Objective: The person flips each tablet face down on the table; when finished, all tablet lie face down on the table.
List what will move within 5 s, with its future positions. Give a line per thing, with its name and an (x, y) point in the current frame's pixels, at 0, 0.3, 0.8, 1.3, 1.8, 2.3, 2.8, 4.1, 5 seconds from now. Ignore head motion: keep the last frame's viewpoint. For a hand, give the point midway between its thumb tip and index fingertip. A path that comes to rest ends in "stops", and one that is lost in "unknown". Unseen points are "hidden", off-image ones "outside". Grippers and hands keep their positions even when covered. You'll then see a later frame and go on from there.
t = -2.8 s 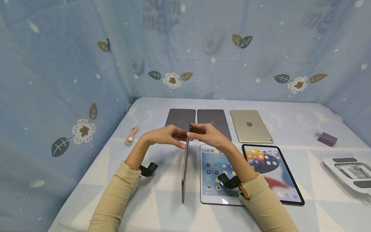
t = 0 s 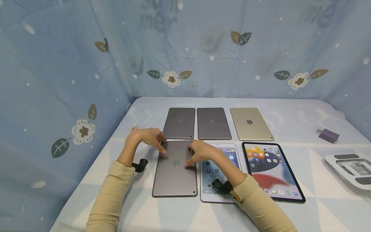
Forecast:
gold tablet with white bezel: (223, 172) (223, 172) (223, 172) (222, 172) (222, 172) (222, 170) (220, 167) (222, 163) (222, 164)
left hand: (164, 146) (168, 149) (193, 150) (201, 162) (201, 163) (201, 162) (200, 162) (212, 157) (217, 149)
right hand: (185, 157) (186, 152) (205, 149) (225, 150) (231, 151) (231, 147) (227, 138) (225, 128) (222, 134)

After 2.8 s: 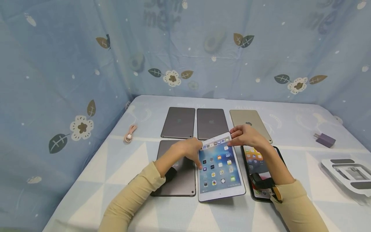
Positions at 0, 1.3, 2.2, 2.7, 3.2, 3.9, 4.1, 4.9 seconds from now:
gold tablet with white bezel: (220, 168) (222, 164) (222, 164) (216, 164) (217, 164) (215, 164) (214, 164) (208, 166)
left hand: (200, 162) (212, 158) (217, 149) (212, 138) (213, 141) (210, 138) (207, 135) (197, 139)
right hand: (227, 139) (226, 129) (223, 134) (212, 147) (212, 147) (212, 144) (211, 150) (209, 154)

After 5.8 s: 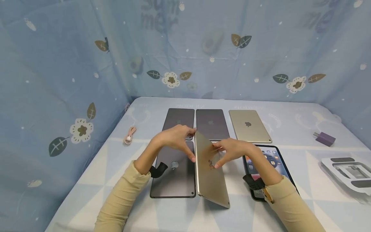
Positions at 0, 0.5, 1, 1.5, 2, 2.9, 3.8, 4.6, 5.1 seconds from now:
gold tablet with white bezel: (211, 169) (216, 170) (219, 174) stops
left hand: (195, 146) (195, 155) (196, 163) (199, 164) (226, 162) (244, 168) (243, 169) (243, 169) (251, 167)
right hand: (212, 157) (218, 157) (225, 164) (226, 157) (245, 144) (267, 149) (272, 146) (275, 141) (277, 137)

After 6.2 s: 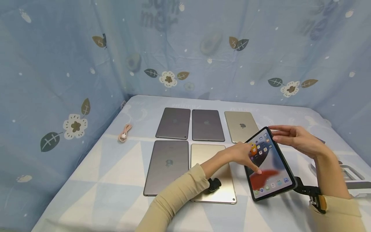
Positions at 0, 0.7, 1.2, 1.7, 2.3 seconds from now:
tablet with black bezel: (269, 164) (269, 165) (263, 165) (254, 166) (249, 168)
left hand: (256, 165) (260, 163) (262, 145) (248, 140) (238, 145)
right hand: (271, 134) (269, 135) (261, 138) (251, 148) (243, 151)

